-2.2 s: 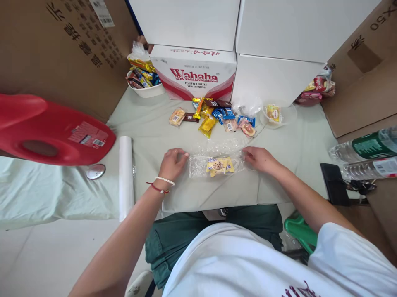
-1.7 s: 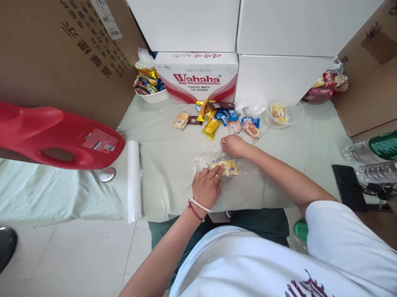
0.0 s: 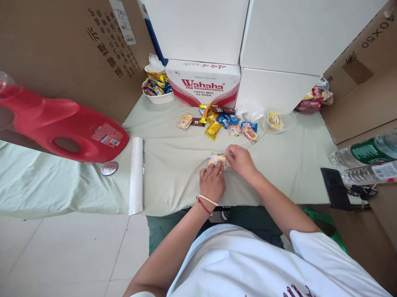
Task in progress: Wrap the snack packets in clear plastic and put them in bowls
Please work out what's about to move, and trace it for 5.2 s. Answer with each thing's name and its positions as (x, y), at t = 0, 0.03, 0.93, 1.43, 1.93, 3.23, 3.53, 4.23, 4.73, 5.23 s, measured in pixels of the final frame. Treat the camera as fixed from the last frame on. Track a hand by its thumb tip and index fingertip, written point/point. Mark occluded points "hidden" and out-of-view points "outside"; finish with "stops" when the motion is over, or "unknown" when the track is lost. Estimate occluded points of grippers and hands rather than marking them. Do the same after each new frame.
yellow and white snack packet: (219, 161) (217, 160) (250, 130) (265, 117) (271, 119) stops
clear plastic wrap sheet: (218, 160) (216, 159) (250, 130) (265, 117) (271, 119) stops
clear plastic wrap sheet: (248, 114) (248, 114) (248, 114) (248, 114) (244, 113) (212, 171) (220, 173) (213, 171) (214, 171) (219, 173)
left hand: (220, 176)/(226, 167) (220, 176)/(225, 169) (195, 183)/(199, 179) (194, 182)/(198, 178) (194, 183)/(199, 179) (204, 167)/(201, 170) (212, 173)/(210, 176) (188, 161)/(186, 165) (186, 161)/(187, 165) (213, 172)/(213, 163)

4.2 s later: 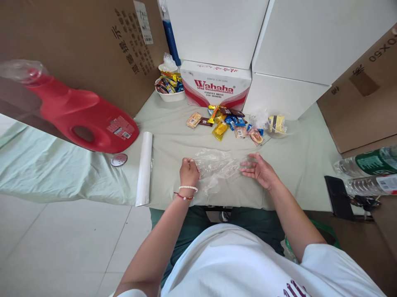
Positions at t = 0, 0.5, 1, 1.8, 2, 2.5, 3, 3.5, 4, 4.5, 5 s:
clear plastic wrap sheet: (218, 169) (219, 169) (223, 171) (226, 178) stops
pink snack packet: (256, 137) (256, 137) (256, 137) (256, 137) (266, 147) (218, 172) (222, 172) (222, 172) hidden hidden hidden
blue snack packet: (257, 130) (257, 130) (257, 130) (257, 130) (257, 130) (257, 130) (252, 126) (226, 160) (218, 171) (218, 172) (223, 170)
left hand: (194, 157)/(193, 161) (193, 157)/(193, 161) (218, 170)/(219, 161) (212, 180)/(210, 163) (214, 183)/(211, 163) (214, 184)/(210, 164) (214, 185)/(210, 164) (216, 188)/(209, 162) (216, 188)/(209, 164) (215, 187)/(209, 163) (188, 198)/(202, 183)
right hand: (254, 152)/(250, 157) (236, 164)/(238, 166) (238, 166)/(240, 167) (254, 142)/(258, 138) (263, 150)/(266, 148) (224, 176)/(219, 168) (252, 132)/(255, 125) (229, 168)/(226, 153) (219, 181)/(218, 166) (221, 179)/(216, 166) (242, 210)/(233, 199)

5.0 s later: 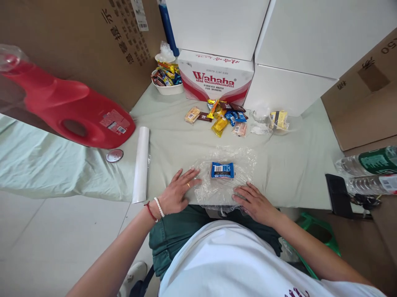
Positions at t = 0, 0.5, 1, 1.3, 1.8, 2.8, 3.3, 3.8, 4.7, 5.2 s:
clear plastic wrap sheet: (225, 177) (222, 174) (225, 171) (223, 167) (224, 167) (220, 167) (230, 167) (230, 169) (219, 164) (203, 166)
blue snack packet: (223, 170) (223, 170) (223, 170) (223, 170) (225, 170) (219, 166) (225, 163) (222, 165) (217, 164) (201, 166)
left hand: (187, 197)/(201, 182) (194, 180)/(201, 167) (216, 174)/(218, 155) (196, 155)/(196, 156) (216, 174)/(223, 165) (202, 168)/(208, 164) (223, 164)/(224, 165) (225, 180)/(234, 170) (226, 182)/(232, 173) (192, 187)/(195, 182)
right hand: (241, 209)/(233, 198) (242, 171)/(240, 173) (242, 166)/(242, 172) (248, 170)/(248, 174) (224, 151)/(218, 143) (222, 174)/(213, 168) (222, 179)/(213, 176) (244, 172)/(240, 168) (227, 160)/(227, 162) (198, 173)/(205, 165)

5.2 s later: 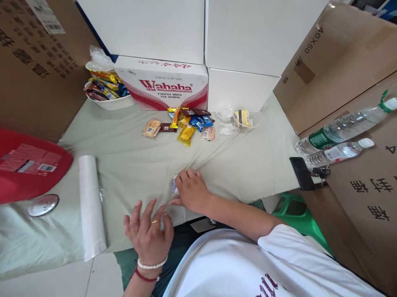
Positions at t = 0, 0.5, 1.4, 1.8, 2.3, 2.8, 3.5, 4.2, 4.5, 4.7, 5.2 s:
clear plastic wrap sheet: (176, 184) hidden hidden (252, 117) stops
clear plastic wrap sheet: (226, 130) (226, 130) (226, 130) (225, 139) (216, 182) (212, 185) (216, 183) (203, 189) (206, 193) (208, 197) (206, 189)
left hand: (167, 213)/(169, 206) (169, 201)/(172, 195) (167, 202)/(171, 195) (165, 203)/(169, 198) (212, 177)/(207, 173) (207, 182)/(200, 177) (210, 180)/(207, 185) (164, 199)/(165, 200) (192, 211)/(189, 209) (222, 226)/(223, 224) (202, 200)/(198, 195)

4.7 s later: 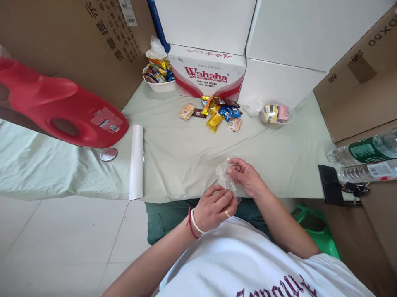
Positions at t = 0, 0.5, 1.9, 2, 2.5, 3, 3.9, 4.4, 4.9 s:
clear plastic wrap sheet: (226, 177) (226, 170) (224, 169) (225, 170) (230, 171) stops
golden yellow snack packet: (215, 122) (215, 122) (215, 122) (215, 122) (215, 122) (215, 122) (225, 172) (228, 174) (232, 172)
left hand: (234, 205)/(236, 204) (219, 179)/(216, 175) (203, 174)/(209, 167) (202, 172)/(204, 165) (210, 174)/(215, 162) (210, 188)/(209, 165) (200, 181)/(200, 163) (198, 191)/(214, 182) (207, 180)/(207, 183)
right hand: (229, 168)/(228, 164) (232, 167)/(230, 158) (242, 163)/(242, 164) (247, 164)/(247, 166) (254, 166)/(253, 165) (230, 128)/(222, 121) (227, 178)/(225, 170) (232, 181)/(225, 165) (254, 190)/(246, 189)

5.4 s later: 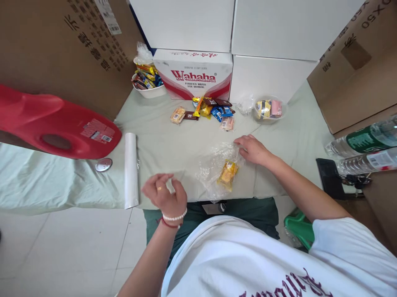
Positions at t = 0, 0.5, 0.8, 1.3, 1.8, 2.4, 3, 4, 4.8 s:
clear plastic wrap sheet: (222, 171) (221, 169) (223, 170) (226, 168) (222, 171) (227, 174) (220, 176) (236, 173) (213, 168)
golden yellow snack packet: (228, 173) (228, 173) (228, 173) (225, 173) (225, 174) (220, 175) (220, 175) (225, 170) (213, 168)
left hand: (176, 180)/(174, 175) (203, 177)/(203, 178) (175, 176)/(170, 172) (218, 184)/(222, 173) (218, 185)/(223, 174) (206, 176)/(197, 154) (184, 174)/(186, 176) (225, 188)/(232, 174) (202, 193)/(209, 189)
right hand: (241, 149)/(234, 144) (232, 144)/(228, 144) (215, 155)/(217, 145) (217, 157)/(217, 158) (213, 164)/(213, 165) (219, 178)/(218, 179) (221, 193)/(215, 183) (253, 169)/(254, 163) (208, 173)/(216, 166)

